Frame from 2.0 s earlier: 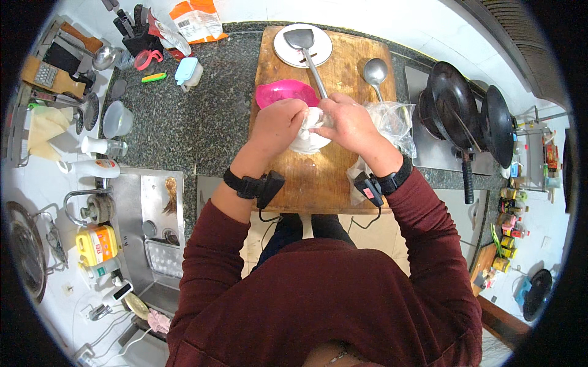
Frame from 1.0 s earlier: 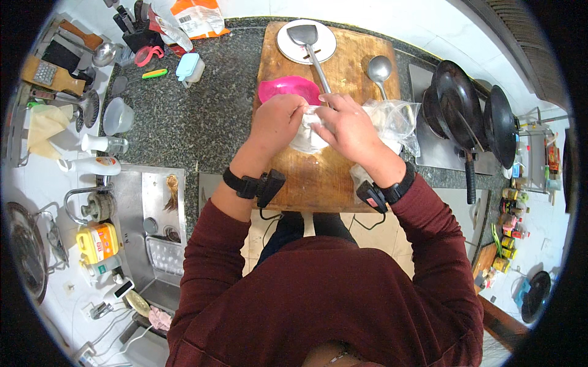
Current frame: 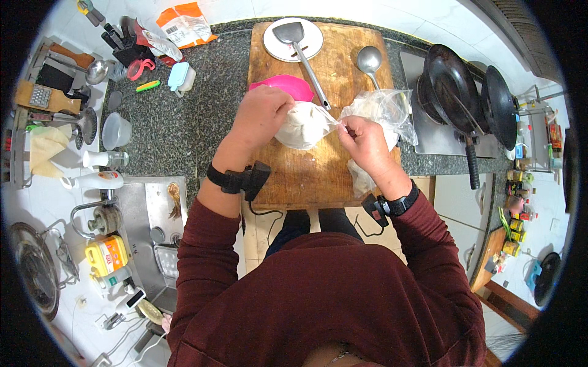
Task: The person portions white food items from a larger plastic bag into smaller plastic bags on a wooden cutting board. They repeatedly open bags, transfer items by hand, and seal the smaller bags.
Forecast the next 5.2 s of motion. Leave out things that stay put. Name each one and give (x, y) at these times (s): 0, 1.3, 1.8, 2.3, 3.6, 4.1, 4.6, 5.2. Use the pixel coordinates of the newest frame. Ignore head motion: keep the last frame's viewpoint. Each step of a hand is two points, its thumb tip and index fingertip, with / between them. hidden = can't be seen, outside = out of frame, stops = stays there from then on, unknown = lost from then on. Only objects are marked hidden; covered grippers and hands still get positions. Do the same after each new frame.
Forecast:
small zip bag full of white dumplings: (303, 127) (307, 128) (306, 128) (301, 123) (302, 123) (302, 122) (301, 100) (301, 95)
larger clear plastic bag: (360, 178) (360, 178) (360, 178) (360, 178) (360, 178) (360, 178) (360, 178) (373, 174)
small zip bag partly filled with white pieces: (393, 133) (393, 133) (393, 133) (393, 133) (393, 133) (393, 133) (373, 134) (391, 141)
left hand: (288, 104)/(287, 104) (304, 111)/(303, 108) (300, 113)/(301, 108) (275, 110)/(278, 105) (286, 107)/(283, 105) (274, 103)/(273, 100) (282, 97)/(277, 88) (364, 154)/(350, 152)
right hand: (338, 130)/(345, 130) (343, 131)/(350, 131) (324, 119)/(329, 115) (331, 118)/(334, 114) (317, 106)/(323, 105) (337, 114)/(342, 112) (398, 123)/(400, 124) (413, 118)/(407, 121)

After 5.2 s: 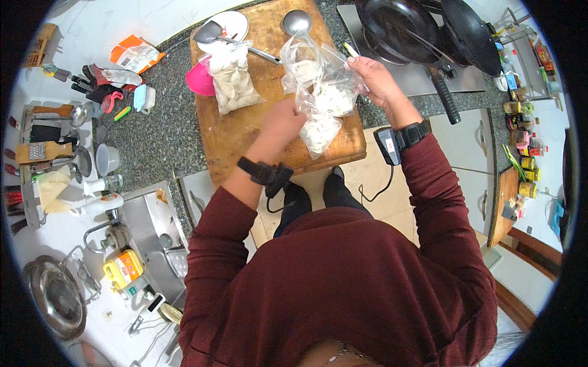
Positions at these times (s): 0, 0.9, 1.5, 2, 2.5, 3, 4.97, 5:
larger clear plastic bag: (319, 131) (284, 110) (285, 95) (290, 89) (288, 90) stops
small zip bag partly filled with white pieces: (336, 94) (348, 79) stops
left hand: (308, 115)/(296, 117) (277, 101)/(281, 105) (291, 97)/(292, 101) (293, 105)/(296, 107) (289, 107)/(293, 108) (288, 108)/(291, 109) (297, 117)/(301, 115) (297, 117)/(302, 116)
right hand: (347, 62)/(344, 68) (309, 103)/(315, 95) (301, 100)/(304, 101) (301, 107)/(306, 108) (298, 107)/(301, 110) (295, 109)/(298, 113) (303, 121)/(307, 121) (303, 121)/(308, 122)

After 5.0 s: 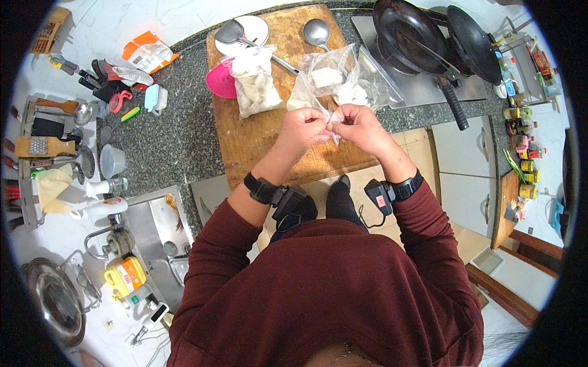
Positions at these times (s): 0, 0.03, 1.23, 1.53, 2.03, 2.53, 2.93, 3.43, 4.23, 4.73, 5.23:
larger clear plastic bag: (307, 99) (307, 99) (306, 106) (308, 108) (308, 104) (276, 120) stops
small zip bag partly filled with white pieces: (362, 90) (362, 90) (362, 90) (362, 90) (362, 90) (357, 95) (367, 108) (368, 110) (374, 107) (372, 106) (370, 98)
left hand: (323, 122)/(327, 121) (324, 122)/(327, 121) (320, 133)/(318, 132) (311, 126)/(306, 126) (280, 103)/(269, 110) (332, 94)/(326, 97) (363, 94)/(363, 96) (362, 95)/(362, 98) (371, 99)/(369, 98) (368, 100)/(367, 101) (364, 103)/(362, 107)
right hand: (330, 126)/(333, 127) (330, 126)/(333, 127) (328, 106)/(331, 103) (326, 95)/(334, 99) (333, 82)/(343, 92) (378, 80)/(379, 80) (366, 96)/(370, 99) (368, 100)/(372, 105) (375, 101)/(376, 107) (377, 100)/(379, 104) (374, 89)/(378, 90)

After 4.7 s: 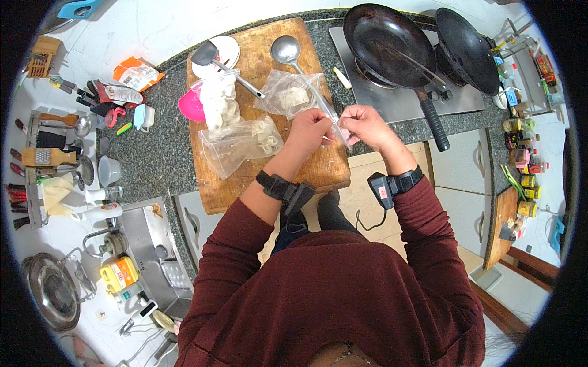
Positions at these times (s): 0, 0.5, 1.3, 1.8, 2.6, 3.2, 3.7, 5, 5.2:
larger clear plastic bag: (241, 144) (241, 144) (241, 144) (263, 126) (401, 93) (402, 98) (393, 106) (330, 101) (320, 96)
small zip bag partly filled with white pieces: (334, 128) (331, 119) (322, 116) (322, 116) (322, 116) (331, 123) (327, 121) (285, 125) (282, 126)
left hand: (330, 121)/(329, 122) (325, 125)/(323, 130) (204, 145)/(206, 142) (246, 147)/(244, 125) (400, 156)/(402, 114) (335, 88)/(316, 73) (332, 85)/(326, 81) (280, 99)/(284, 98) (279, 99)/(284, 99)
right hand: (339, 122)/(342, 125) (336, 110)/(343, 109) (274, 155)/(268, 132) (280, 124)/(275, 120) (430, 139)/(406, 110) (436, 101)/(431, 92) (418, 105)/(418, 87) (348, 87)/(353, 64) (343, 79)/(346, 58)

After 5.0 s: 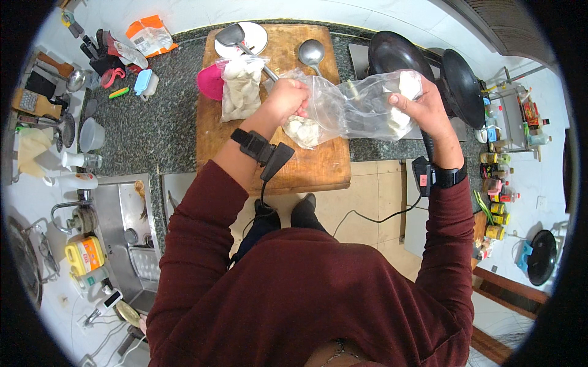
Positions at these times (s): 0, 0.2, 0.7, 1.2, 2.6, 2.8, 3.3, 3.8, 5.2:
larger clear plastic bag: (377, 106) (373, 99) (365, 91) (360, 91) (357, 89) (358, 92) (367, 87) (368, 42) (288, 60)
small zip bag partly filled with white pieces: (311, 119) (308, 119) (306, 120) (306, 119) (303, 117) (303, 117) (306, 117) (305, 123) (285, 128)
left hand: (307, 95)/(309, 95) (306, 95)/(310, 96) (308, 93)/(310, 95) (307, 92)/(310, 94) (308, 89)/(309, 93) (308, 89)/(309, 95) (308, 88)/(311, 92) (293, 105)/(295, 110) (273, 110)/(272, 109)
right hand: (388, 98)/(391, 82) (388, 91)/(389, 75) (377, 80)/(383, 67) (361, 76)/(372, 66) (345, 74)/(352, 54) (354, 57)/(351, 50) (380, 44)/(371, 44) (398, 52)/(386, 48) (284, 111)/(288, 106)

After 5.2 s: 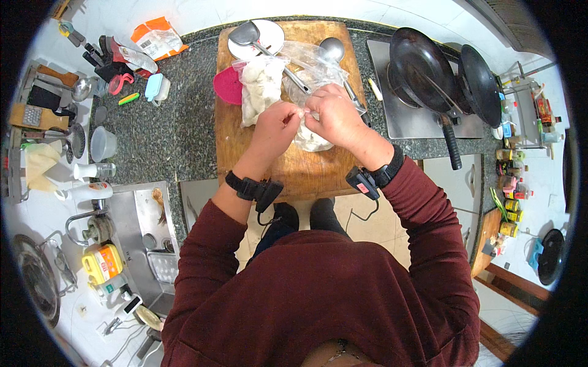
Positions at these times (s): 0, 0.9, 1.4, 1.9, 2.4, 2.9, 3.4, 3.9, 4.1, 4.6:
larger clear plastic bag: (312, 62) (317, 65) (326, 49) (364, 85) (363, 78) (370, 67) (375, 101) (380, 131) (373, 134) (367, 148)
small zip bag partly filled with white pieces: (312, 135) (324, 129) stops
left hand: (298, 116)/(297, 115) (292, 137)/(288, 134) (278, 104)/(276, 93) (325, 50)/(330, 53) (305, 52)/(315, 57) (316, 74)/(323, 78) (350, 87)/(350, 84) (349, 107)/(347, 105) (357, 116)/(355, 115) (358, 132)/(353, 130)
right hand: (310, 117)/(313, 112) (358, 96)/(354, 75) (355, 64)/(351, 60) (414, 84)/(402, 76) (411, 103)/(394, 100) (403, 108)/(393, 104) (421, 107)/(437, 77) (412, 106)/(409, 105) (399, 118)/(399, 102) (383, 139)/(387, 136)

